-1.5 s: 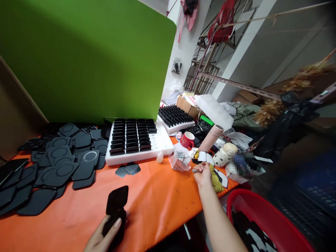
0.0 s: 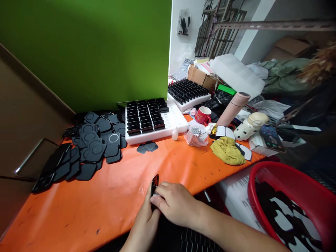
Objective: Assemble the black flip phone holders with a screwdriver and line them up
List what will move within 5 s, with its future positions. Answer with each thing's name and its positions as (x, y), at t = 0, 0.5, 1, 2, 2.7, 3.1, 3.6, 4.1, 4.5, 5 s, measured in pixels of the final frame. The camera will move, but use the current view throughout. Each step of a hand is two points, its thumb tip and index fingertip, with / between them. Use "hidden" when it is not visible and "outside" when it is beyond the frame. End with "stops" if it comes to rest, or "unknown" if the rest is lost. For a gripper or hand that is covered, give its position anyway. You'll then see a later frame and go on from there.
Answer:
black flip phone holder: (154, 190) (155, 198) (154, 201) (155, 194) (153, 197) (155, 198) (155, 198) (156, 193) (155, 195) (159, 196)
slim silver metal tool: (157, 195) (162, 200) (165, 200) (157, 200) (164, 197) (165, 193) (157, 197) (161, 202) (160, 193) (164, 204)
left hand: (159, 201)/(156, 182) (154, 217)/(160, 188) (153, 219)/(160, 187) (158, 208)/(153, 185) (161, 206)/(161, 191) (162, 211)/(162, 197) (160, 208)/(156, 185) (162, 208)/(159, 185) (154, 200)/(157, 186) (159, 211)/(162, 198)
right hand: (153, 199)/(158, 201) (165, 205)/(162, 202) (160, 210)/(158, 209) (155, 204)/(158, 201) (159, 204)/(161, 205) (162, 198)/(166, 205) (158, 199)/(160, 204) (155, 206)/(160, 209) (161, 191)/(159, 202) (154, 208)/(161, 211)

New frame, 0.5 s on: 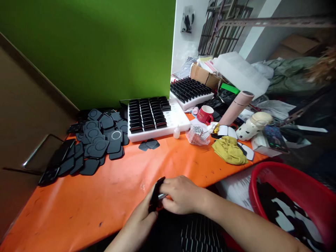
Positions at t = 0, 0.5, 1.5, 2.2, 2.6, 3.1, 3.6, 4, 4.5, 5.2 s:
black flip phone holder: (156, 195) (155, 197) (156, 190) (155, 193) (156, 194) (156, 194) (158, 189) (156, 192) (160, 192) (155, 205)
slim silver metal tool: (163, 196) (166, 196) (157, 196) (165, 194) (166, 189) (158, 193) (162, 198) (161, 189) (165, 200) (168, 209)
left hand: (154, 212)/(161, 185) (154, 214)/(161, 184) (159, 204)/(154, 182) (162, 202)/(162, 188) (162, 206)/(163, 193) (161, 204)/(157, 182) (163, 204)/(160, 182) (155, 196)/(158, 182) (159, 207)/(163, 194) (151, 216)/(158, 197)
right hand: (166, 201)/(163, 198) (161, 205)/(159, 204) (156, 200)/(159, 197) (160, 200)/(162, 201) (163, 194)/(166, 201) (159, 195)/(161, 200) (156, 202)/(161, 205) (162, 187)/(160, 198) (155, 203)/(162, 207) (161, 192)/(161, 207)

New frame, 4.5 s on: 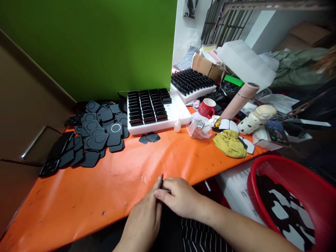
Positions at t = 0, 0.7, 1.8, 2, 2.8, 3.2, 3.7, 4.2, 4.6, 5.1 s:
black flip phone holder: (161, 183) (156, 195) (154, 190) (155, 188) (144, 195) (147, 201) (124, 182) stops
slim silver metal tool: (166, 190) (170, 199) hidden hidden (163, 208) (165, 214) (171, 159) hidden hidden hidden
left hand: (161, 197)/(164, 185) (152, 206)/(159, 188) (148, 202)/(152, 183) (150, 203)/(155, 185) (147, 198)/(149, 189) (145, 210)/(150, 196) (121, 165)/(120, 157) (121, 141)/(117, 132) (111, 152)/(104, 144) (114, 161)/(108, 149)
right hand: (157, 193)/(163, 197) (162, 183)/(163, 197) (158, 189)/(158, 200) (154, 193)/(159, 201) (155, 194)/(152, 202) (154, 184)/(154, 198) (170, 152)/(169, 160) (163, 158)/(164, 166) stops

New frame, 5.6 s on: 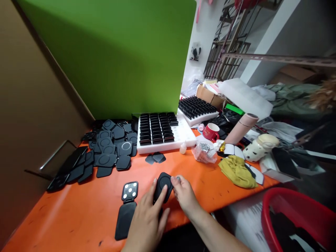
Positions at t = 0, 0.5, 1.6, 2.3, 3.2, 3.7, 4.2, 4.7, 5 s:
black flip phone holder: (161, 196) (161, 202) (147, 195) (156, 207) (155, 203) (157, 204) (159, 205) (161, 212) (164, 217)
slim silver metal tool: (178, 180) (182, 182) (179, 192) (162, 202) (159, 210) (160, 215) (164, 218) (170, 215) (173, 213)
left hand: (164, 207)/(166, 186) (159, 199)/(159, 191) (142, 210)/(145, 191) (159, 220)/(160, 200) (162, 216)/(160, 194) unknown
right hand: (174, 176)/(177, 187) (176, 178)/(180, 189) (172, 191)/(175, 199) (162, 205)/(162, 209) (157, 214)/(160, 216) (158, 218)/(162, 220) (158, 221)/(163, 224) (166, 206)/(167, 216) (164, 211)/(168, 223)

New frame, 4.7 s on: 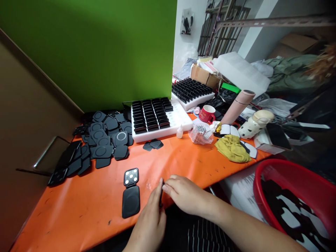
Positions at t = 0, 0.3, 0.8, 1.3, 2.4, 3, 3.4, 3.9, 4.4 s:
black flip phone holder: (162, 192) (162, 196) (162, 200) (155, 196) (146, 184) (145, 179) stops
black flip phone holder: (60, 172) (60, 172) (60, 172) (60, 172) (60, 172) (60, 172) (60, 172) (52, 177) (144, 188)
slim silver metal tool: (169, 193) (171, 191) (174, 201) (174, 196) (170, 184) (173, 176) (176, 176) (176, 175) (165, 182)
left hand: (162, 208)/(162, 182) (169, 207)/(167, 186) (161, 208)/(166, 191) (160, 198)/(162, 189) (149, 171)/(145, 161) (156, 203)/(158, 182) (86, 173)/(82, 162) (50, 188)/(48, 180) (133, 187)/(138, 188)
right hand: (165, 186)/(166, 194) (163, 191)/(167, 200) (168, 188)/(170, 200) (170, 183)/(167, 197) (164, 183)/(167, 189) (170, 176)/(170, 178) (172, 177)/(171, 177) (171, 176)/(170, 177) (157, 183)/(163, 194)

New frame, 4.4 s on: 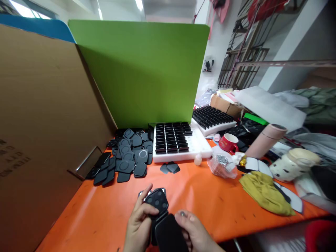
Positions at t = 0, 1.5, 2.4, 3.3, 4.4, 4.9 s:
black flip phone holder: (162, 216) (175, 218) (178, 230) (185, 230) (172, 220) (184, 235)
slim silver metal tool: (183, 215) (181, 227) hidden hidden (194, 239) (202, 239)
left hand: (152, 211)/(155, 213) (179, 239)/(180, 217) outside/(175, 211) (186, 243)/(186, 220) (176, 216)/(174, 211) (186, 239)/(192, 231)
right hand: (176, 214)/(180, 229) (175, 225)/(178, 230) (185, 212)/(181, 225) (187, 221)/(189, 235) (191, 217)/(185, 233) (195, 219)/(192, 229)

